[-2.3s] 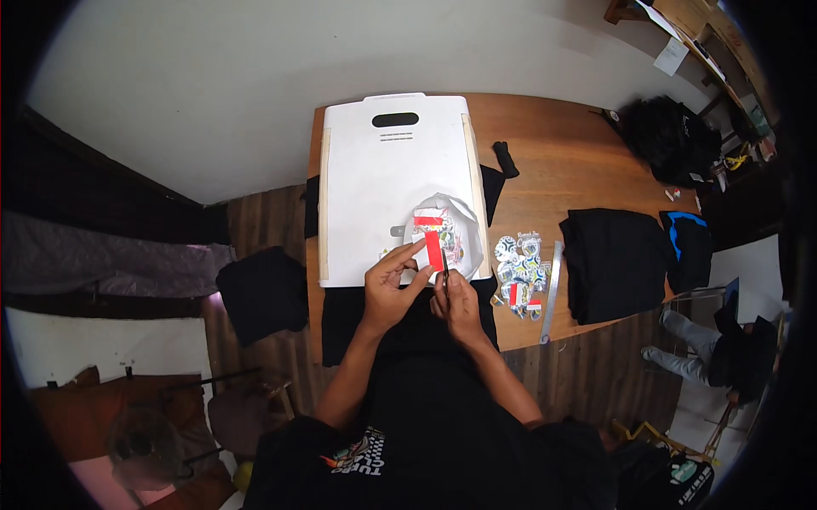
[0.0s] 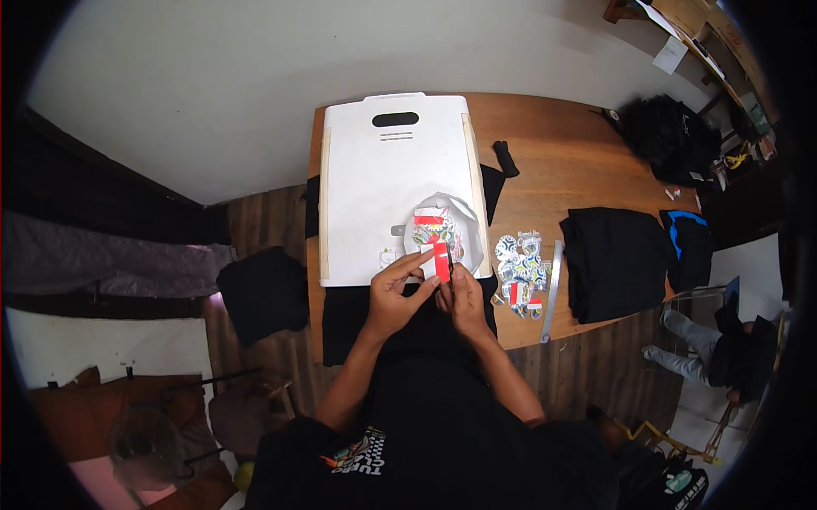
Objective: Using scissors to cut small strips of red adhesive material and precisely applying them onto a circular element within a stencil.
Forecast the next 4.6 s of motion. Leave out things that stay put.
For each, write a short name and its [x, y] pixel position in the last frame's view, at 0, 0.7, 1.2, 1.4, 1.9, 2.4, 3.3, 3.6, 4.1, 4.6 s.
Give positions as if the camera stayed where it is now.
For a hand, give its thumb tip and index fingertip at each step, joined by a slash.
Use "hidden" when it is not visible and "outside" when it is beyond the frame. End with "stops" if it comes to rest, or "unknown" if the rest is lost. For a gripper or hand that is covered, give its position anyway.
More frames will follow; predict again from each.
small black scissors: hidden [462, 261] [467, 257] [468, 257] [451, 278] [448, 274] [451, 272] [451, 272] [454, 271] [463, 267]
red and white flag sticker: [437, 263] [436, 263] [435, 262] [434, 258] [425, 251] [425, 250] [428, 255] [431, 257] [430, 256] [433, 262]
left hand: [430, 280]/[426, 248] [429, 278]/[426, 248] [420, 267]/[423, 251] [427, 262]/[427, 248] [417, 256]/[416, 236] [415, 256]/[413, 235] [420, 262]/[420, 241] [421, 265]/[421, 245] [422, 263]/[421, 241] [425, 268]/[425, 247]

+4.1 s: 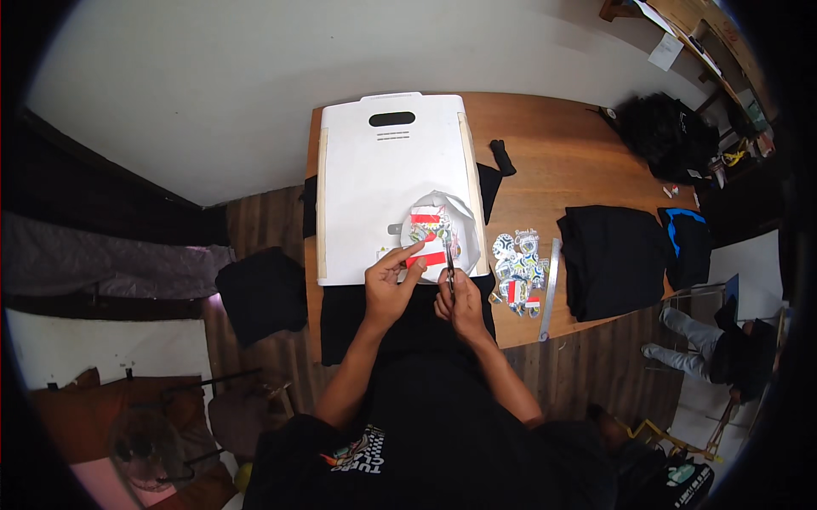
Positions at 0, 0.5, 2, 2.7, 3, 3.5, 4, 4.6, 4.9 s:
right hand: [454, 271]/[434, 282] [443, 265]/[442, 266] [454, 276]/[432, 286] stops

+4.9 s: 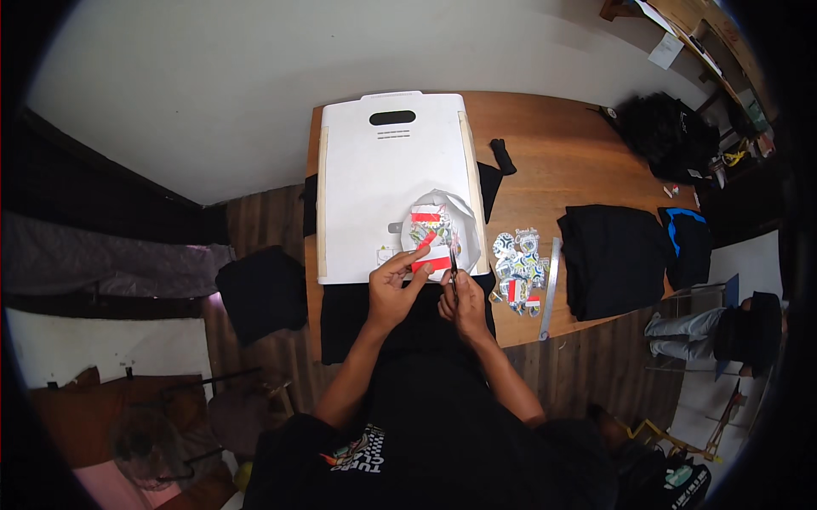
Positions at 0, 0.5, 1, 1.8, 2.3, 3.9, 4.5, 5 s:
small black scissors: [453, 268] [451, 274] [454, 268] [464, 282] [471, 270] [452, 258] stops
red and white flag sticker: [433, 260] [429, 258] [428, 255] [421, 250] [423, 240] [433, 249] stops
left hand: [424, 267]/[423, 245] [420, 265]/[419, 243] [420, 261]/[419, 239] [413, 254]/[409, 238] [412, 246]/[405, 229] [426, 256]/[421, 232] stops
right hand: [456, 270]/[437, 282] [454, 278]/[437, 290] [456, 273]/[439, 285] [462, 287]/[451, 290] [474, 276]/[455, 283] [454, 259]/[437, 272] stops

